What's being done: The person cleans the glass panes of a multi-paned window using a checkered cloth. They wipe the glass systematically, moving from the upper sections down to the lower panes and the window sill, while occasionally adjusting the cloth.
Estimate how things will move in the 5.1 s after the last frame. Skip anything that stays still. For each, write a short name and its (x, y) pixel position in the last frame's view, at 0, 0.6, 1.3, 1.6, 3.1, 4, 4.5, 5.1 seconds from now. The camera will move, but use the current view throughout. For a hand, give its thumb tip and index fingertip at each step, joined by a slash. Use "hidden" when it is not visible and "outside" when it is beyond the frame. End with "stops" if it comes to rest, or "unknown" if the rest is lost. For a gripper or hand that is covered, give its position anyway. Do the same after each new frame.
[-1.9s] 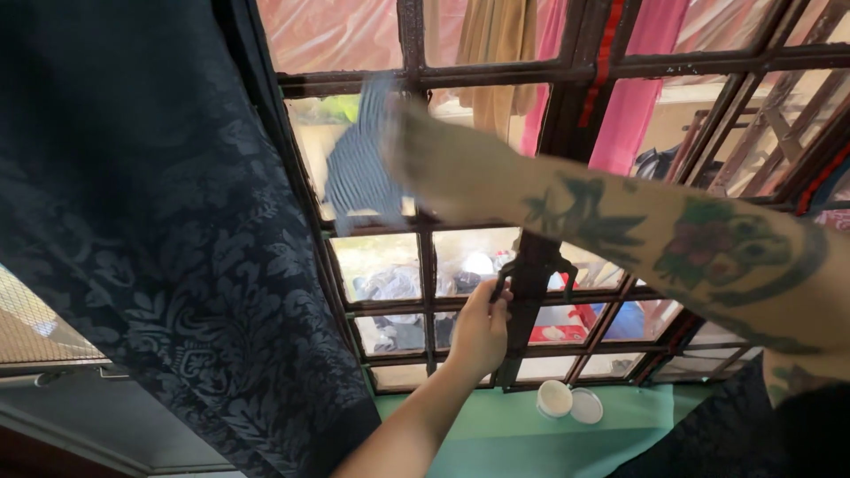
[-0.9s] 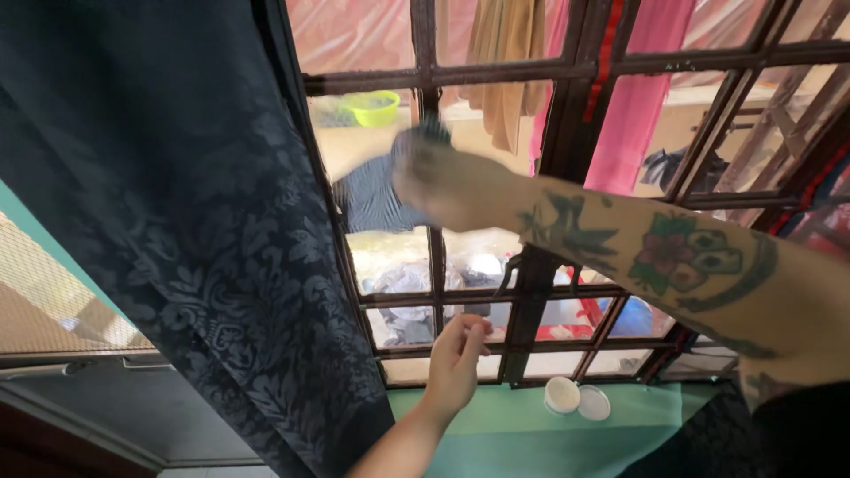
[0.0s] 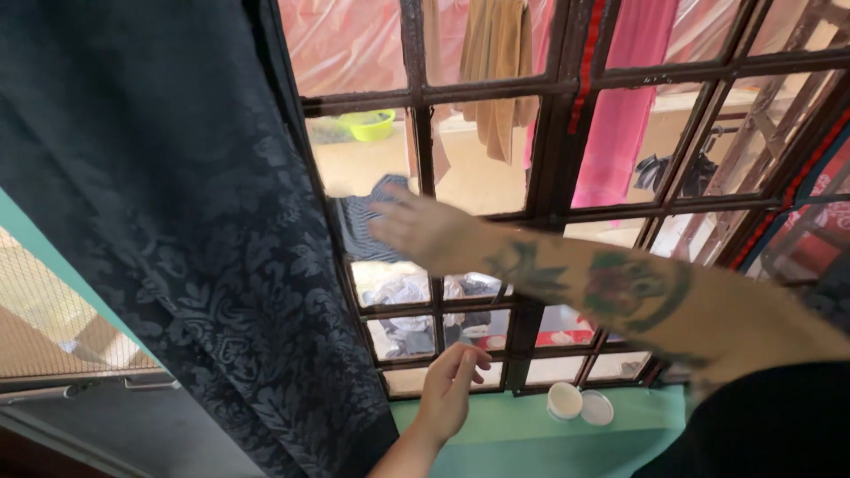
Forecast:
black and white checkered cloth: (368, 220) (384, 219) (442, 329) (473, 370) (528, 364) (513, 355) (534, 302) (539, 351)
left hand: (471, 352)/(483, 361) (423, 339)/(443, 345) (407, 359)/(417, 346) (408, 375)/(458, 366) (442, 363)/(472, 349) (423, 327)/(450, 330) (552, 325)/(527, 286) (438, 371)/(493, 360)
right hand: (404, 232)/(376, 212) (433, 232)/(427, 222) (484, 324)/(466, 320) (512, 338)/(476, 343) (581, 305)/(557, 310) (592, 307)/(568, 315) (575, 318)/(531, 319) (574, 325)/(531, 324)

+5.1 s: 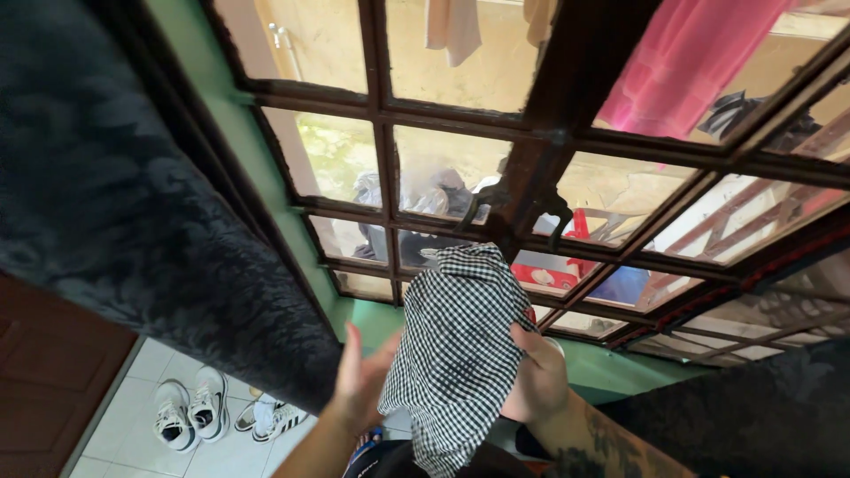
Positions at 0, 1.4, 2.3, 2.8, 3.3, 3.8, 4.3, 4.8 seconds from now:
black and white checkered cloth: (458, 345) (311, 225) (325, 167) (310, 165) (307, 210) (306, 187) (301, 166) (313, 203)
left hand: (345, 322)/(420, 323) (327, 228)/(305, 192) (373, 193)/(358, 155) (363, 183)/(349, 147) (350, 234)/(325, 204) (360, 225)/(337, 184) (351, 217)/(336, 183) (364, 220)/(346, 194)
right hand: (515, 326)/(464, 307) (500, 312)/(471, 299) (502, 282)/(480, 267) (480, 272)/(458, 252) stops

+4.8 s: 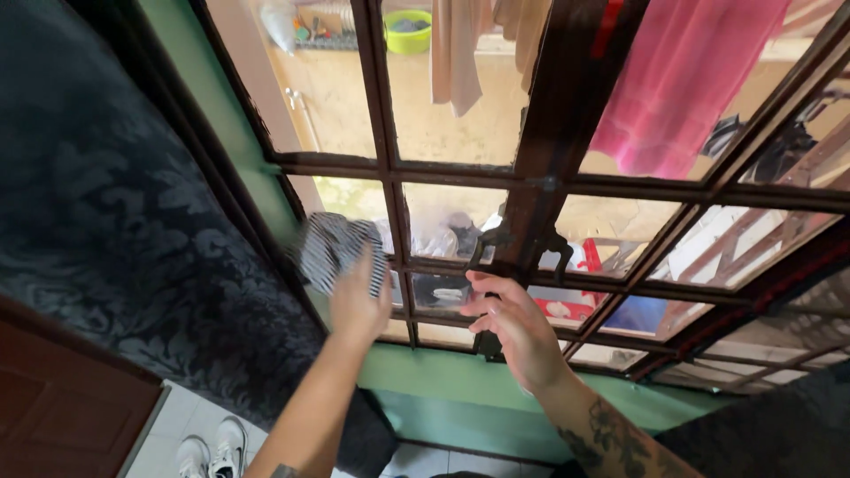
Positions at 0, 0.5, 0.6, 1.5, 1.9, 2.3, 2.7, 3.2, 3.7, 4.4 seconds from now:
black and white checkered cloth: (339, 250) (338, 260) (369, 269) (436, 238) (471, 219) (466, 196) (446, 256) (465, 246) (478, 255) (503, 231)
left hand: (386, 262)/(368, 239) (385, 284)/(375, 265) (410, 297)/(400, 271) (423, 283)/(413, 287) (437, 249)/(442, 237) (428, 229)/(452, 218) (407, 269)/(419, 251) (430, 273)/(444, 258) (439, 282)/(445, 271) (443, 250)/(474, 228)
right hand: (496, 302)/(477, 283) (514, 310)/(495, 288) (517, 312)/(497, 290) (514, 317)/(495, 297) (522, 320)/(505, 300) (505, 335)/(490, 313) (511, 340)/(496, 319) (499, 346)/(486, 323) (479, 356)/(464, 331) (505, 358)/(492, 337)

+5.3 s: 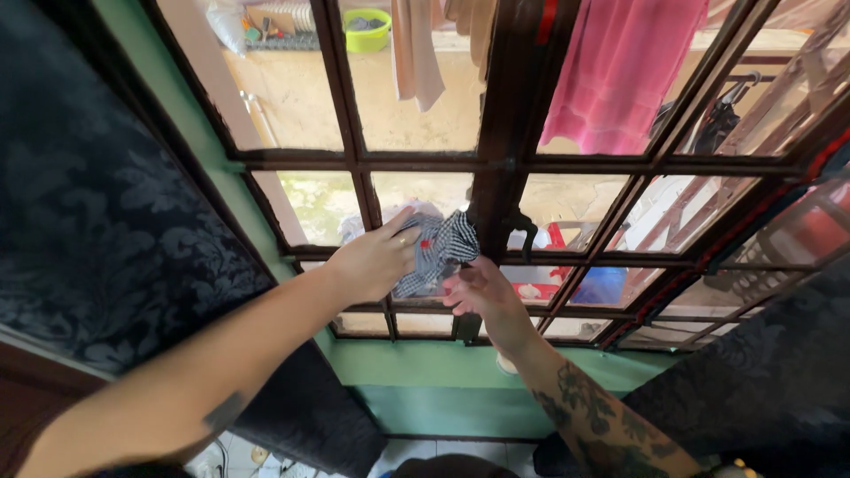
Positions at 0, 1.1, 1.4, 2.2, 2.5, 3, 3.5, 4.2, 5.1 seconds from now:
black and white checkered cloth: (436, 248) (420, 219) (418, 225) (427, 227) (412, 224) (424, 263) (451, 371) (416, 371) (441, 315)
left hand: (393, 275)/(399, 257) (372, 254)/(388, 219) (373, 263)/(368, 251) (405, 262)/(402, 255) (396, 264)/(389, 255) (420, 305)/(417, 289) (415, 362)/(439, 342) (358, 363)/(381, 371) (370, 337)/(378, 330)
right hand: (467, 285)/(462, 260) (485, 307)/(469, 287) (484, 311)/(469, 294) (476, 302)/(463, 289) (479, 286)/(465, 270) (485, 300)/(467, 285) (498, 325)/(454, 319) (462, 367)/(443, 354) (455, 302)/(442, 301)

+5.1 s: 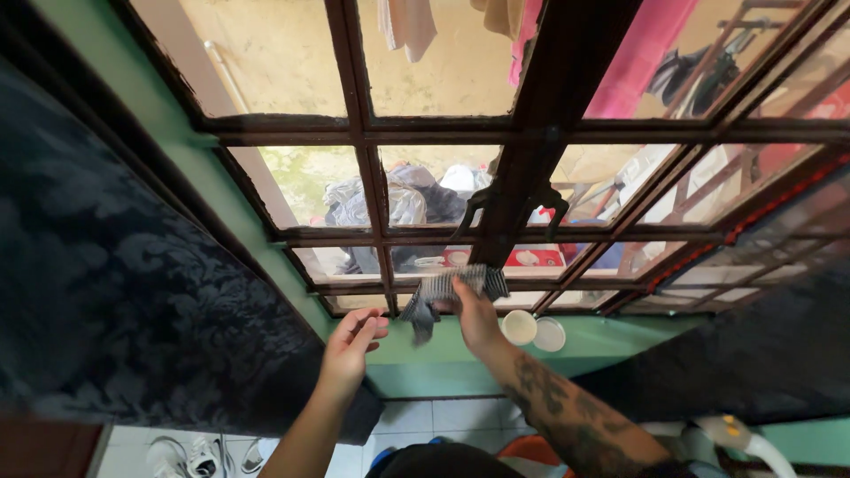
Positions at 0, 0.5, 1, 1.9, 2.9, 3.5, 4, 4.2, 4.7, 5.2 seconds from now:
black and white checkered cloth: (446, 292) (434, 284) (424, 278) (422, 277) (413, 284) (432, 296) (431, 276) (402, 310) (398, 308) (403, 295)
left hand: (372, 321)/(379, 311) (319, 323)/(332, 312) (312, 333)/(329, 324) (311, 334)/(329, 325) (299, 334)/(320, 325) (335, 328)/(352, 319) (354, 326)/(371, 318) (344, 328)/(361, 322) (325, 327)/(342, 319) (324, 330)/(341, 322)
right hand: (460, 278)/(446, 277) (450, 280)/(445, 277) (443, 272)/(436, 276) (427, 268)/(417, 264) (449, 266)/(439, 282) (453, 279)/(442, 294) (440, 263)/(432, 275) (425, 283)/(418, 296) (412, 289)/(409, 307) (410, 289)/(408, 306)

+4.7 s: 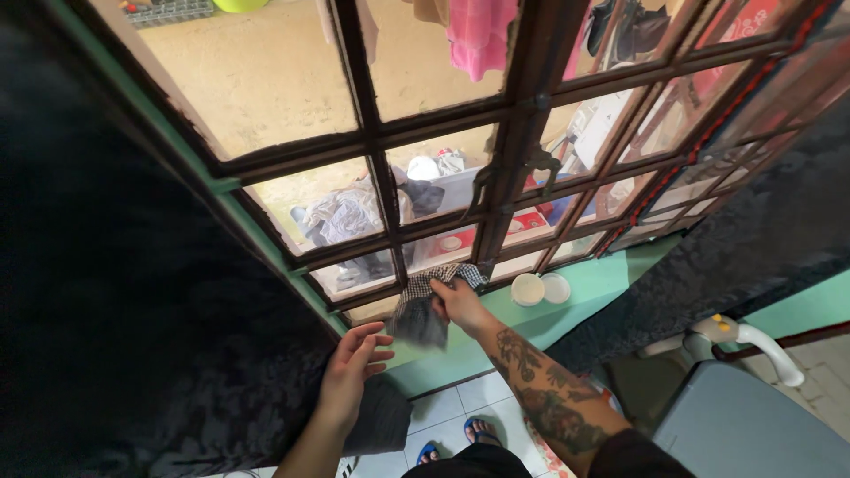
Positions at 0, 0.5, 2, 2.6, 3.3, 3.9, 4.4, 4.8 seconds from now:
black and white checkered cloth: (426, 301) (427, 288) (448, 282) (454, 265) (426, 277) (419, 273) (451, 266) (471, 268)
left hand: (369, 338)/(381, 327) (370, 341)/(381, 330) (388, 325)/(400, 314) (380, 329)/(392, 318) (370, 332)/(382, 320) (352, 348)/(365, 335) (364, 339)/(376, 328) (403, 328)/(411, 319)
right hand: (433, 280)/(436, 298) (432, 281)/(435, 297) (469, 265)/(466, 284) (462, 257)/(460, 276) (434, 272)/(431, 286) (433, 261)/(430, 277) (469, 252)/(466, 269) (481, 264)/(476, 265)

